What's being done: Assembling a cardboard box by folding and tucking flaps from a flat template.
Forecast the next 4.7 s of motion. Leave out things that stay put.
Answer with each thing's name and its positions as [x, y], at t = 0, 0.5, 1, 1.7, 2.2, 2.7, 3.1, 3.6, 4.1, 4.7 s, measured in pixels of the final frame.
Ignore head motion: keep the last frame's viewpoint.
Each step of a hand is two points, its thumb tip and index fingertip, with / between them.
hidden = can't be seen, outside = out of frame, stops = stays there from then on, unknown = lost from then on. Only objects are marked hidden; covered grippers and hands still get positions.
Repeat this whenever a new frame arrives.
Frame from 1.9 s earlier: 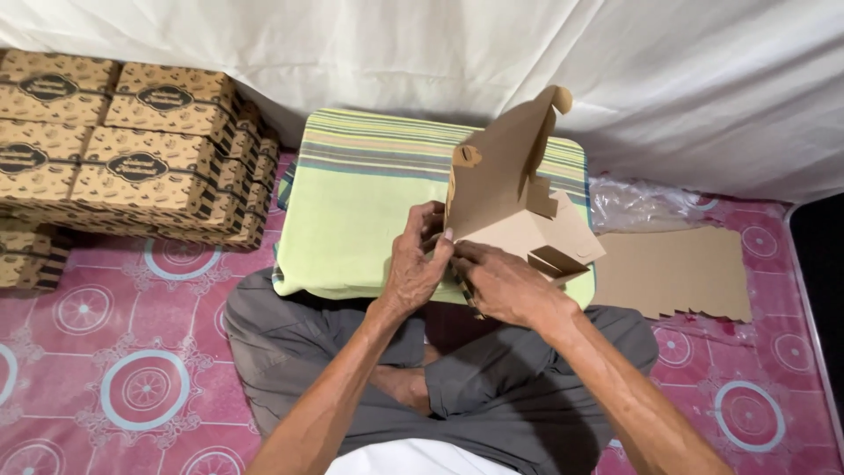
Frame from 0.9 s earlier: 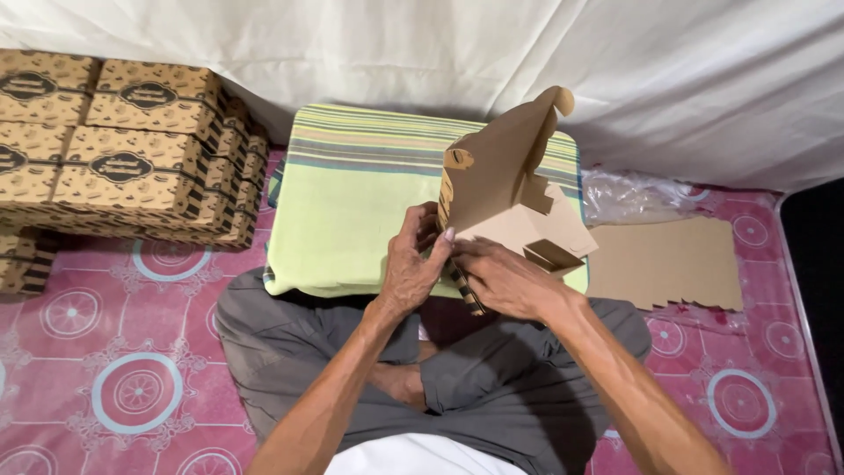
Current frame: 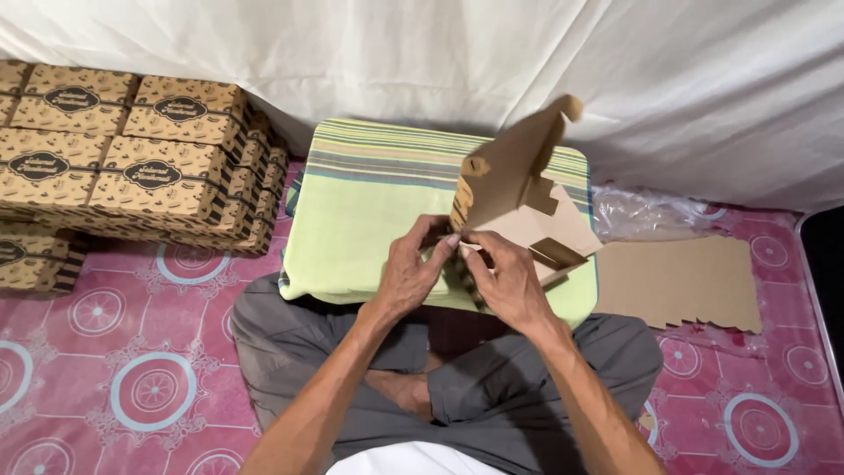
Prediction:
left hand: [459, 241]/[454, 223] [438, 247]/[446, 243] [455, 257]/[446, 266] [449, 256]/[452, 268] [454, 254]/[451, 268] [458, 260]/[454, 274] [458, 257]/[455, 269] [447, 251]/[453, 267] [450, 252]/[456, 267] [450, 250]/[459, 260]

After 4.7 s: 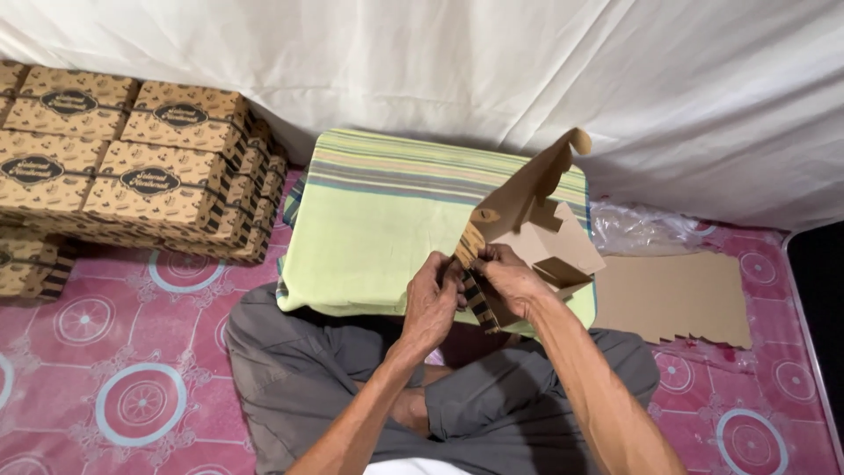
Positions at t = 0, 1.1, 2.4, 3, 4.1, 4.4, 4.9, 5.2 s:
brown patterned cardboard box: [525, 241] [469, 239] [451, 223] [454, 223] [452, 223] [456, 220] [445, 221] [452, 222]
left hand: [453, 265]/[462, 275] [406, 240]/[406, 234] [489, 296]/[470, 293] [483, 291]/[475, 301] [463, 282]/[468, 273] [476, 286]/[472, 291] [484, 294]/[476, 291] [484, 298]/[479, 292]
right hand: [467, 262]/[475, 254] [554, 291]/[567, 273] [500, 296]/[499, 305] [495, 297]/[493, 303] [485, 297]/[484, 302] [489, 299]/[489, 306] [502, 295]/[498, 300] [504, 297]/[498, 304]

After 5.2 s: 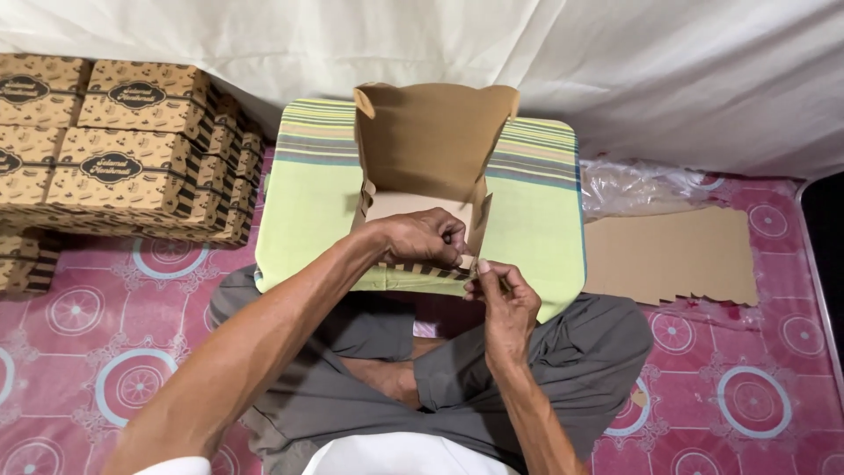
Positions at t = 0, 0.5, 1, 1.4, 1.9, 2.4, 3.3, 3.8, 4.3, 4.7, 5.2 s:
brown patterned cardboard box: [423, 191] [417, 193] [427, 183] [419, 186] [409, 198] [402, 206] [401, 205] [400, 203] [404, 202] stops
left hand: [458, 270]/[455, 265] [453, 260]/[449, 263] [488, 184]/[469, 194] [463, 203]/[463, 202] [462, 214]/[462, 207] [461, 223]/[457, 218] [452, 223]/[453, 216] [451, 225]/[451, 226] [451, 221]/[454, 223] [444, 213]/[451, 217] [435, 232]/[442, 241]
right hand: [482, 268]/[477, 276] [483, 261]/[476, 269] [477, 232]/[479, 228] [483, 215]/[484, 214] [484, 225]/[484, 228] [474, 220]/[480, 232] [463, 222]/[471, 235] [480, 231]/[476, 241] [477, 229]/[475, 241] [467, 239]/[460, 234] [454, 217]/[469, 231]

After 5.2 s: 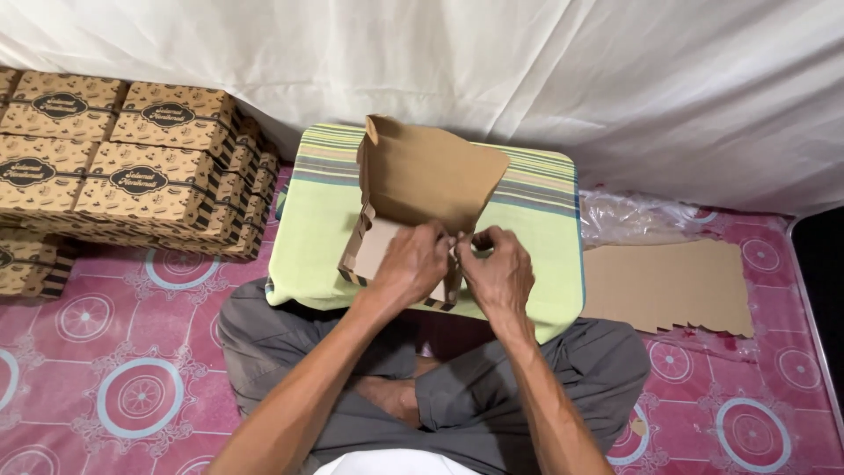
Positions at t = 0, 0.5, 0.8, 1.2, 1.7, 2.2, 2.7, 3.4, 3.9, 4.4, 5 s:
brown patterned cardboard box: [419, 216] [426, 227] [427, 224] [424, 228] [420, 227] [422, 223] [415, 223] [404, 241] [409, 241] [405, 250] [411, 245]
left hand: [445, 247]/[450, 257] [377, 244]/[355, 248] [368, 222]/[364, 221] [366, 232]/[366, 233] [397, 189]/[354, 151] [358, 163]/[368, 139] [359, 155]/[376, 147] [381, 166]/[376, 179] [400, 186]/[401, 198] [432, 201]/[415, 223] [353, 182]/[350, 205]
right hand: [461, 235]/[475, 249] [472, 233]/[485, 246] [475, 232]/[483, 241] [474, 237]/[484, 247] [480, 195]/[515, 154] [509, 185]/[509, 150] [492, 174]/[491, 153] [500, 197]/[466, 204] [493, 202]/[471, 171] [455, 199]/[447, 192] [463, 197]/[453, 191]

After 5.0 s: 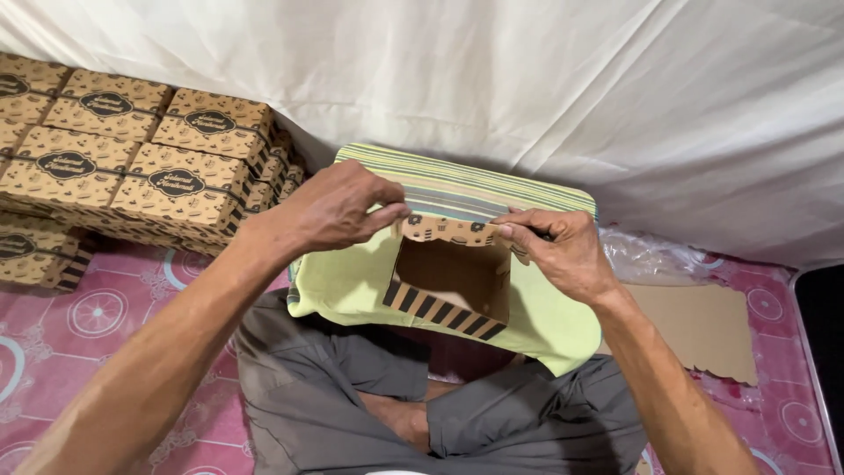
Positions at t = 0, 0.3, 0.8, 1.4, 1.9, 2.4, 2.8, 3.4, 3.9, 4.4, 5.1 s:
brown patterned cardboard box: [451, 274] [448, 274] [453, 263] [476, 252] [501, 246] stops
left hand: [401, 208]/[394, 229] [426, 213]/[420, 229] [418, 202]/[420, 217] [406, 230]/[411, 222] [436, 230]/[437, 222] [442, 230]/[441, 221] [443, 231]/[448, 225] [452, 236]/[453, 236] [448, 243]/[454, 234] stops
right hand: [505, 232]/[496, 226] [511, 230]/[499, 221] [512, 250]/[535, 199] [555, 191]/[541, 166] [504, 249]/[563, 229] [469, 232]/[471, 224] [469, 236]/[470, 237] [462, 243]/[466, 248] stops

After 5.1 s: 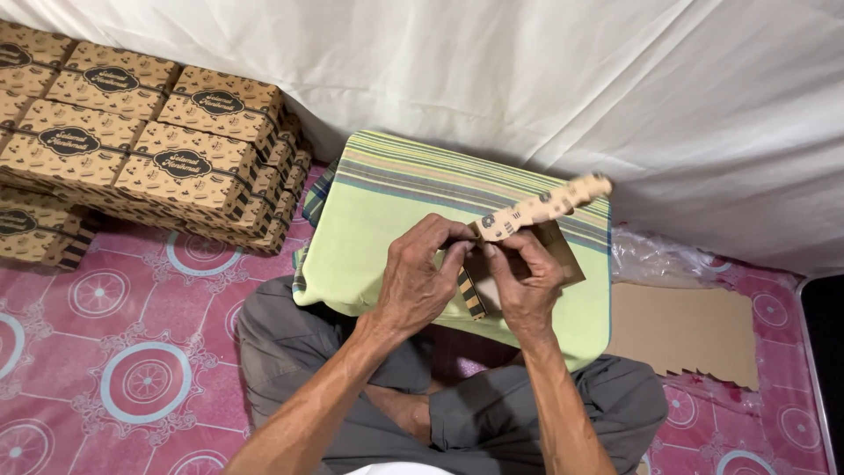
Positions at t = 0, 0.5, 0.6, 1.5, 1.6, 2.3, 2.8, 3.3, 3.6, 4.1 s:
brown patterned cardboard box: [524, 249] [526, 250] [534, 252] [538, 256] [538, 259] [487, 256] [465, 244] [469, 245] [467, 245] [464, 241]
left hand: [469, 241]/[477, 234] [474, 251]/[477, 225] [476, 249]/[477, 216] [483, 227]/[484, 225] [484, 227]/[485, 223] [438, 177]/[436, 185] [419, 166]/[414, 163] [496, 256]/[479, 249] [555, 245]/[534, 229] [535, 242]/[535, 242]
right hand: [487, 245]/[489, 246] [492, 240]/[495, 241] [489, 241]/[495, 240] [497, 225]/[497, 224] [496, 226]/[494, 222] [525, 305]/[531, 298] [541, 240]/[554, 227] [552, 240]/[566, 235] [550, 245]/[562, 238] [550, 247]/[553, 242]

